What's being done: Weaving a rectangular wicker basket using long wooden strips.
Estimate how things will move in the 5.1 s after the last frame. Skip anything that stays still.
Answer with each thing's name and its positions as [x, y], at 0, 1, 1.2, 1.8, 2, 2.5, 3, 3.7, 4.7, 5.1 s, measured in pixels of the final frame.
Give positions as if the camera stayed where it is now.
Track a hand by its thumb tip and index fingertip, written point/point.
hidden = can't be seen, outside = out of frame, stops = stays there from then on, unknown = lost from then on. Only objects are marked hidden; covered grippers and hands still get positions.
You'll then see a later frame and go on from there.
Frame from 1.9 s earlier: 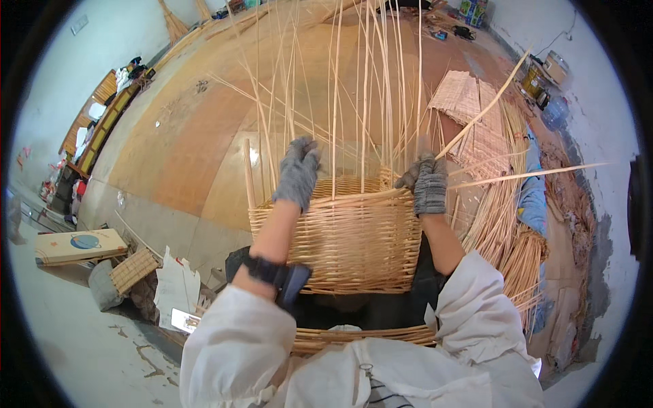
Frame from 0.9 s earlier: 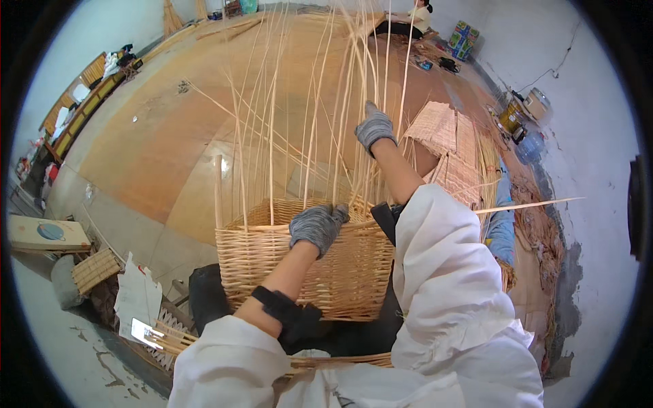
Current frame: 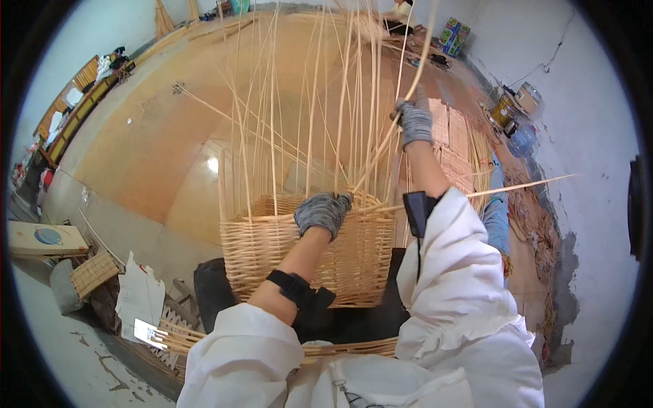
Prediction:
rectangular wicker basket: [306, 255] [299, 255] [301, 253] [322, 256] [325, 252] [314, 252] [328, 250] [328, 250] [309, 250] [302, 240]
long wicker strip: [400, 114] [453, 176] [460, 199] [442, 214] [448, 192] stops
long wicker strip: hidden hidden hidden hidden hidden hidden [256, 337] [367, 268] [350, 226] [361, 224]
left hand: [349, 197]/[332, 206] [386, 228]/[360, 196] [388, 237]/[369, 209] [263, 248]/[242, 236] [271, 218]/[261, 201] [276, 204]/[268, 201] [180, 329]/[180, 318] [259, 268]/[262, 252] [232, 220]/[238, 217] [242, 200]/[238, 194]
right hand: [399, 102]/[404, 92] [448, 174]/[438, 183] [453, 191]/[445, 200] [384, 226]/[389, 211] [355, 213]/[363, 193] [301, 192]/[309, 189] [313, 343]/[311, 335] [363, 267]/[360, 262] [342, 238]/[336, 230] [341, 237]/[334, 231]

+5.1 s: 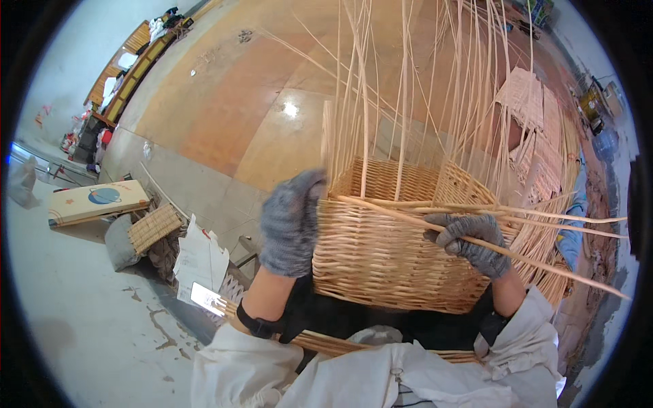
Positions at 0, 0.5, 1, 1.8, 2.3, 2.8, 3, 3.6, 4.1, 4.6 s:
rectangular wicker basket: [403, 245] [402, 255] [414, 248] [401, 250] [405, 254] [412, 258] [407, 256] [427, 260] [410, 253] [414, 246]
long wicker strip: [474, 241] [510, 255] [454, 106] [448, 59] [516, 167] [467, 161] [508, 178] [515, 175] [530, 189] [547, 147]
left hand: [334, 186]/[327, 174] [380, 209]/[374, 201] [380, 198]/[365, 198] [377, 192]/[361, 197] [385, 196]/[361, 193] [382, 192]/[357, 196] [381, 191]/[354, 194] [429, 156]/[398, 111] [431, 193]/[420, 185] [450, 209]/[432, 200]
right hand: [449, 250]/[442, 241] [478, 242]/[492, 239] [439, 132]/[447, 124] [437, 63]/[428, 69] [510, 170]/[484, 185] [461, 139]/[453, 151] [505, 173]/[490, 198] [508, 172]/[482, 193] [515, 188]/[492, 200] [547, 132]/[538, 149]

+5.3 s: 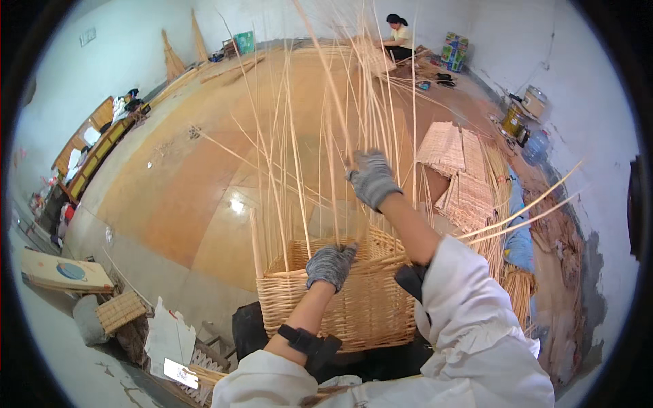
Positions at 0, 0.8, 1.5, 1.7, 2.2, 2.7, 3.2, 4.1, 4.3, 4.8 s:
long wicker strip: [350, 153] [461, 224] [432, 228] [463, 223] [460, 218] [491, 227] [409, 133] [477, 238] [480, 230] [478, 238]
left hand: [356, 245]/[340, 255] [359, 256]/[343, 257] [329, 232]/[332, 251] [345, 222]/[337, 238] [350, 211]/[336, 203] [404, 245]/[396, 247] [403, 249]/[387, 253] [410, 287]/[392, 254] [420, 279]/[412, 244] [420, 277]/[413, 243]
right hand: [345, 169]/[349, 161] [448, 217]/[437, 230] [423, 206]/[412, 215] [457, 215]/[447, 232] [453, 213]/[443, 230] [508, 204]/[497, 209] [420, 126]/[411, 130] [474, 234]/[470, 235] [477, 229]/[473, 233] [480, 233]/[475, 238]

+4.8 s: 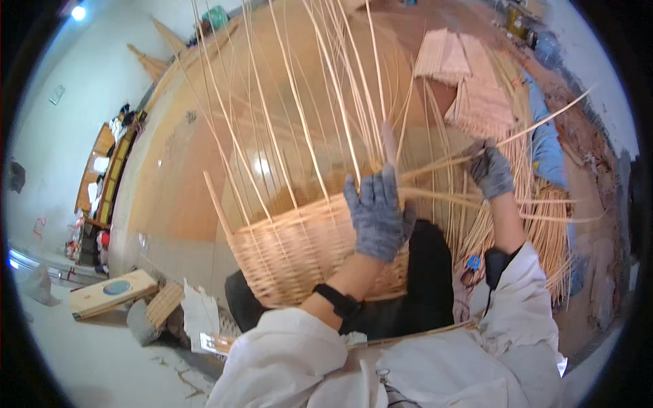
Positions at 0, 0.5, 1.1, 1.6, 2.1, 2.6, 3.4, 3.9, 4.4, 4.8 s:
rectangular wicker basket: [316, 250] [325, 245] [319, 247] [315, 249] [316, 245] [318, 252] [353, 239] [337, 246] [354, 215] [358, 207]
long wicker strip: [485, 149] [493, 160] [516, 164] [534, 241] [511, 168] [279, 209] hidden hidden hidden hidden
left hand: [409, 208]/[384, 167] [389, 171]/[378, 159] [399, 168]/[388, 169] [455, 207]/[441, 184] [495, 191]/[480, 190] [308, 191]/[317, 201] [428, 121]/[431, 113] [379, 177]/[372, 163] [401, 206]/[386, 162] [412, 203]/[394, 167]
right hand: [486, 142]/[481, 149] [482, 151]/[476, 157] [504, 157]/[490, 168] [485, 193]/[470, 165] [386, 160]/[399, 166] [383, 164]/[395, 163] [389, 155]/[397, 149] [386, 184]/[387, 153] [403, 134]/[396, 136] [416, 128]/[414, 132]

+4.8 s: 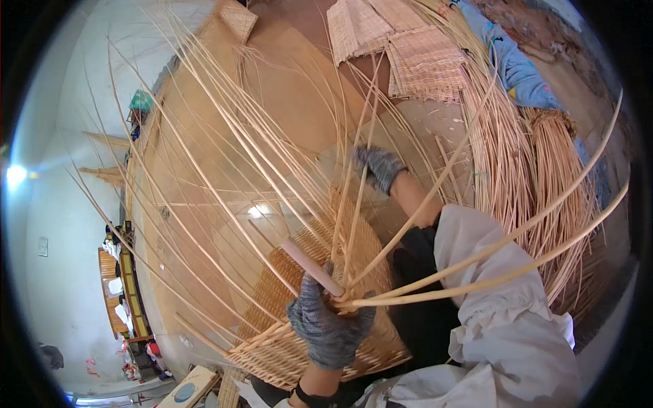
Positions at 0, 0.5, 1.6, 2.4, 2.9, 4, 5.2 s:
rectangular wicker basket: [321, 306] [309, 319] [326, 332] [331, 324] [324, 339] [325, 326] [325, 326]
bundle of wicker strips: outside outside outside outside outside outside [340, 389]
left hand: [372, 293]/[328, 270] [363, 291]/[333, 275] [254, 348]/[251, 337] [273, 334]/[258, 331] [262, 344]/[237, 332] outside outside/[299, 403]
right hand: [355, 152]/[355, 156] [373, 172]/[377, 165] [320, 219]/[324, 228] [263, 287]/[272, 280] [256, 347]/[240, 335] [359, 386]/[349, 370] [363, 401]/[346, 395]

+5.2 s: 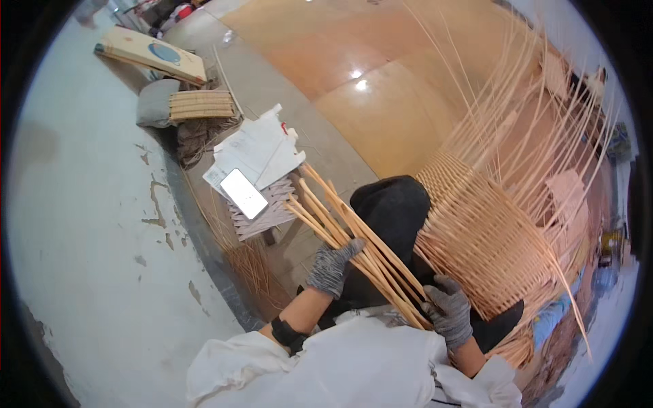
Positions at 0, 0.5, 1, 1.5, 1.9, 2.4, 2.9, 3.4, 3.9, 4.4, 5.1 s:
rectangular wicker basket: [482, 237] [482, 237] [482, 237] [479, 238] [474, 239] [475, 242] [476, 246] [463, 234] [466, 239] [462, 241] [462, 233]
long wicker strip: [393, 257] [436, 252] [497, 260] [559, 255] [536, 261] [552, 248] [554, 235] [556, 250] [581, 184] [573, 200] [572, 247]
bundle of wicker strips: [367, 265] [378, 281] [406, 301] stops
left hand: [362, 240]/[356, 232] [339, 242]/[337, 247] [414, 229]/[423, 216] [437, 237]/[435, 231] [427, 229]/[431, 221] [478, 199]/[474, 176] [477, 199]/[471, 171] [498, 187]/[489, 178] [501, 201]/[484, 194] [501, 195]/[482, 188] [521, 198]/[506, 160]
right hand: [427, 307]/[431, 288] [459, 284]/[459, 279] [503, 302]/[517, 284] [546, 251]/[537, 249] [536, 258]/[529, 253] [564, 255]/[558, 254] [563, 239]/[555, 234] [547, 241]/[543, 233] [568, 187]/[573, 182] [587, 186]/[582, 181] [574, 226]/[570, 223]

